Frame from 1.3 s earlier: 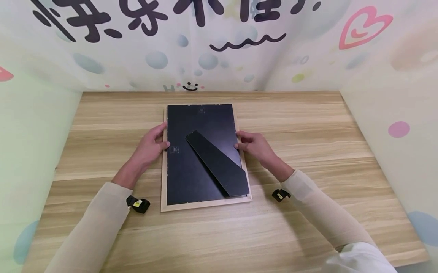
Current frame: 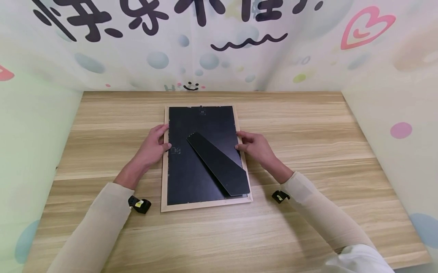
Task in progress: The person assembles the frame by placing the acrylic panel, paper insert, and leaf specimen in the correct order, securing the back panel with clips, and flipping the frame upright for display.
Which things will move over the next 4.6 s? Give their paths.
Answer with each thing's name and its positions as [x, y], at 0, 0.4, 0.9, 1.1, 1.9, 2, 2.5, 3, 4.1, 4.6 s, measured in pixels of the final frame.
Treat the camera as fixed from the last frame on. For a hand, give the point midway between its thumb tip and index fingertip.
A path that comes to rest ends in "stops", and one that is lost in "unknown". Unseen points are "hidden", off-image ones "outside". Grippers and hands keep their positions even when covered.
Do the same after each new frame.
left hand: [168, 133] [168, 134] [169, 135] [169, 135] [171, 135] [171, 135] [173, 137] [173, 141] stops

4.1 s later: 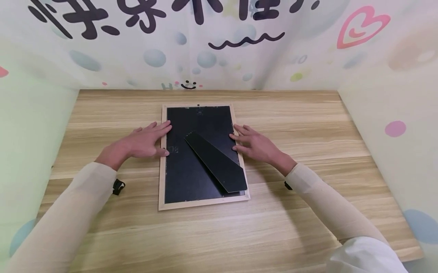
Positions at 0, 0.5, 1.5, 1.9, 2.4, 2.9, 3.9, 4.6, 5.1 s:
left hand: [170, 139] [170, 139] [171, 139] [171, 139] [171, 139] [171, 139] [191, 156] [203, 179] [204, 180]

